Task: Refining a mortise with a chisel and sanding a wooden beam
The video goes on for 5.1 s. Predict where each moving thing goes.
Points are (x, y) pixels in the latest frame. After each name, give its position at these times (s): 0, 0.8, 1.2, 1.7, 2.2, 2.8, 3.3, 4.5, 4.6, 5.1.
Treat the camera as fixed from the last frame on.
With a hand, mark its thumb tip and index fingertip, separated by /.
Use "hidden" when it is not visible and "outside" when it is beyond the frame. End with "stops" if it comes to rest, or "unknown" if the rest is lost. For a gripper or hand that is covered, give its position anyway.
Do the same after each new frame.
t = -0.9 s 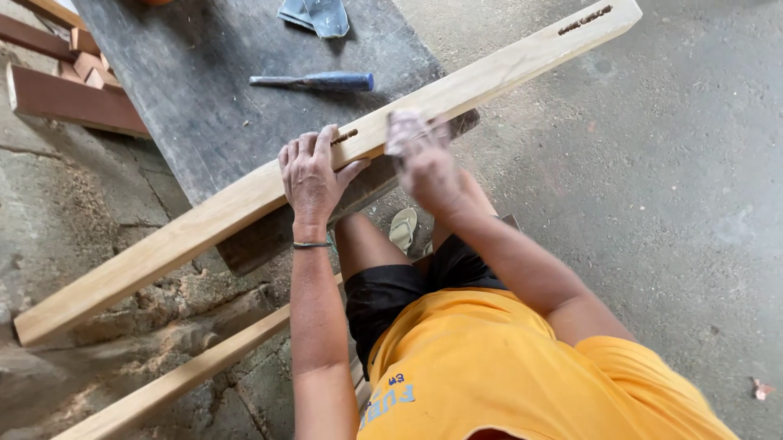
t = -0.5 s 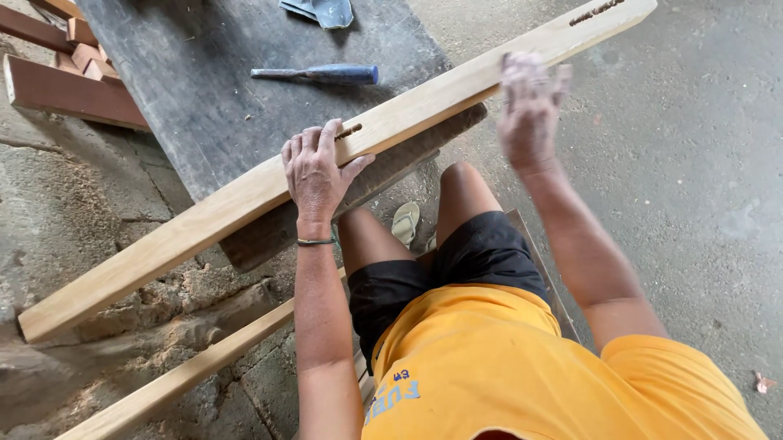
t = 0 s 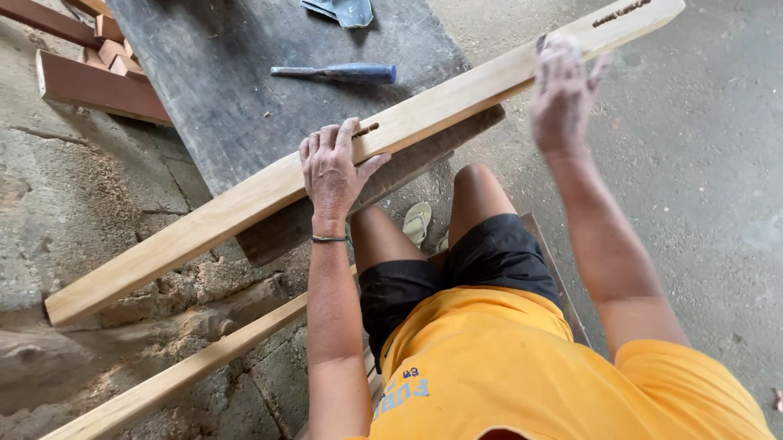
long pale wooden beam with mortises: (365, 138) (366, 135) (376, 131) (376, 134) (363, 142) (416, 126) stops
small dusty piece of sandpaper: (554, 50) (402, 127) (508, 80) (626, 20) (614, 19) (550, 36) (504, 60) (453, 112) (509, 82) (483, 97)
left hand: (390, 154)/(356, 124) (387, 159)/(357, 119) (393, 151)/(359, 121) (396, 151)/(362, 120) (333, 183)/(287, 149) (394, 171)/(347, 152) stops
right hand: (535, 70)/(529, 66) (413, 141)/(407, 127) (507, 97)/(504, 70) (627, 34)/(621, 22) (591, 30)/(588, 13) (534, 52)/(523, 47) (493, 80)/(492, 77) (463, 129)/(456, 106) (517, 94)/(496, 75) (494, 115)/(478, 90)

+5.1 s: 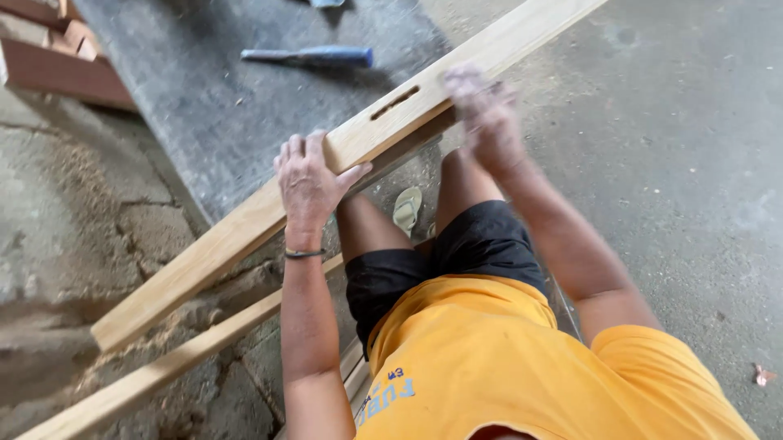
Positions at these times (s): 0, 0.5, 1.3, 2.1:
small dusty piece of sandpaper: (460, 83) (358, 152) (429, 97) (424, 81)
left hand: (369, 167)/(322, 141) (318, 201)/(270, 178) stops
right hand: (472, 102)/(455, 76) (377, 166)/(349, 146) (437, 120)/(411, 109) (424, 97)/(404, 80)

